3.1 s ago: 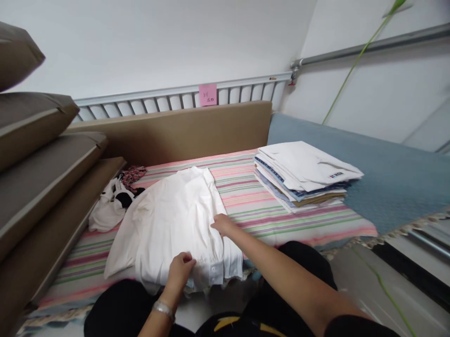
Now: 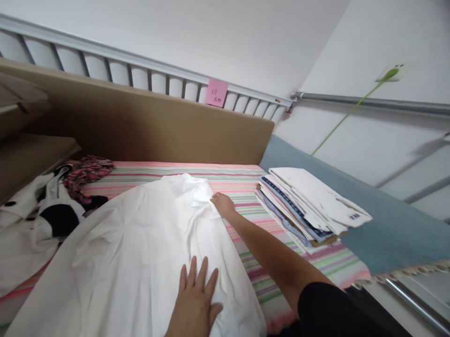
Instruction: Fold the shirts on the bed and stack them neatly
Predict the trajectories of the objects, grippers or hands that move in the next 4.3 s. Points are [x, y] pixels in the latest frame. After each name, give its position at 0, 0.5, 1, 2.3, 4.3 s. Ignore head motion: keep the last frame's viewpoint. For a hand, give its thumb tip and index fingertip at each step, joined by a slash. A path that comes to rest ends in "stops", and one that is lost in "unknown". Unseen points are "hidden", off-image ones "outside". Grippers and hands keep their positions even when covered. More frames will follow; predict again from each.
white long-sleeved shirt: [156, 267] [159, 287] [164, 292] [163, 283] [173, 297]
left hand: [210, 297]/[219, 269] outside/[205, 322] outside [234, 327]/[237, 294] unknown
right hand: [212, 200]/[212, 199] outside outside [226, 272]/[220, 252] [101, 128]/[98, 128]

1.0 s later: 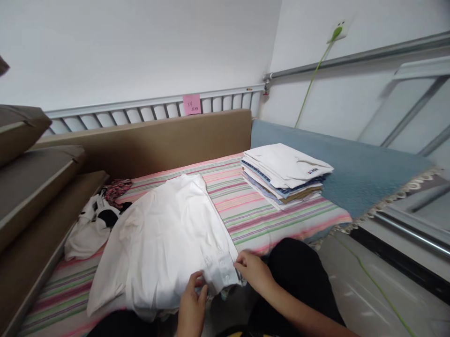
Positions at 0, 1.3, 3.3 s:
white long-sleeved shirt: [169, 242] [168, 238] [165, 232]
left hand: [206, 282]/[203, 272] [218, 260]/[215, 239] unknown
right hand: [238, 264]/[238, 265] [205, 227]/[205, 218] [115, 161]/[114, 161]

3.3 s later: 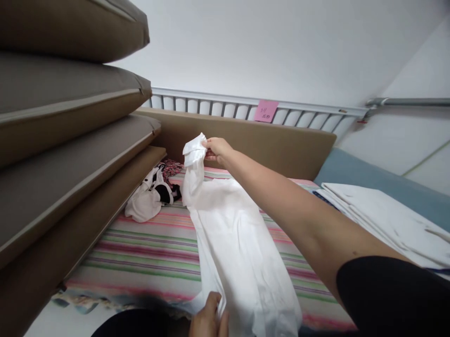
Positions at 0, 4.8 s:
white long-sleeved shirt: [232, 239] [246, 228]
right hand: [202, 144]/[202, 144] [302, 172]/[299, 170]

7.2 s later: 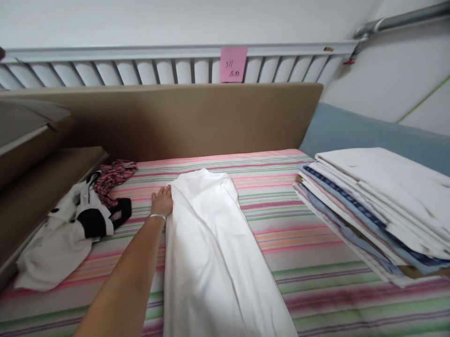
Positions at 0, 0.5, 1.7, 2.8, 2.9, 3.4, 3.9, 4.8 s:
white long-sleeved shirt: [217, 255] [223, 269] [213, 253] [222, 291] [222, 290] [222, 296] [224, 302] [221, 297]
left hand: [169, 195]/[174, 187] [183, 222]/[181, 210] [182, 216]/[182, 203] unknown

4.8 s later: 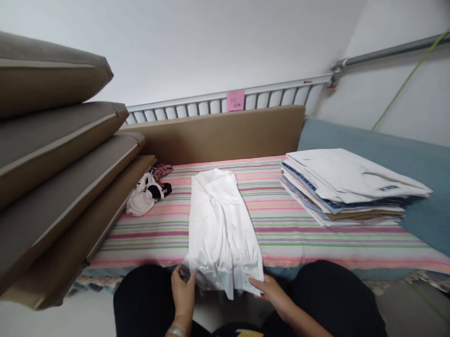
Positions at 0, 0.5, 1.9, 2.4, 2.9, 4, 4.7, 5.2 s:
white long-sleeved shirt: [221, 225] [221, 224] [222, 233] [226, 243] [224, 240] [218, 213] stops
left hand: [195, 269]/[185, 266] [197, 267]/[184, 263] [213, 280]/[215, 275] [212, 298]/[219, 295] [211, 282]/[216, 283] [188, 237]/[184, 233] [200, 242]/[201, 234] [212, 249]/[216, 238]
right hand: [249, 278]/[247, 277] [250, 278]/[247, 276] [256, 279]/[252, 281] [269, 294]/[265, 296] [262, 276]/[260, 280] [231, 227]/[229, 217] [223, 225]/[217, 216] [221, 280]/[219, 272]

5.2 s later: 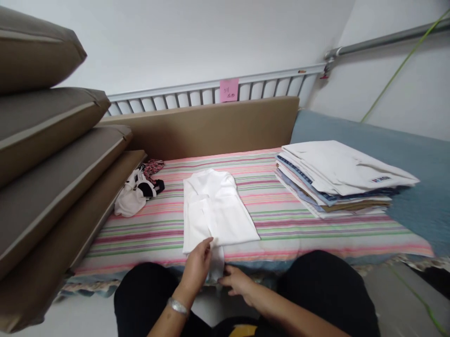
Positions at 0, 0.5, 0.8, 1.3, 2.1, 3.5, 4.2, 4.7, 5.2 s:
white long-sleeved shirt: [215, 212] [213, 211] [213, 210] [213, 210] [216, 210] hidden [215, 222] stops
left hand: [209, 249]/[212, 237] [209, 231]/[210, 222] [183, 235]/[181, 232] [189, 244]/[187, 249] [210, 255]/[214, 237] unknown
right hand: [219, 279]/[217, 270] [225, 234]/[217, 237] [241, 236]/[238, 234] [254, 231]/[255, 233] [239, 251]/[229, 232] unknown

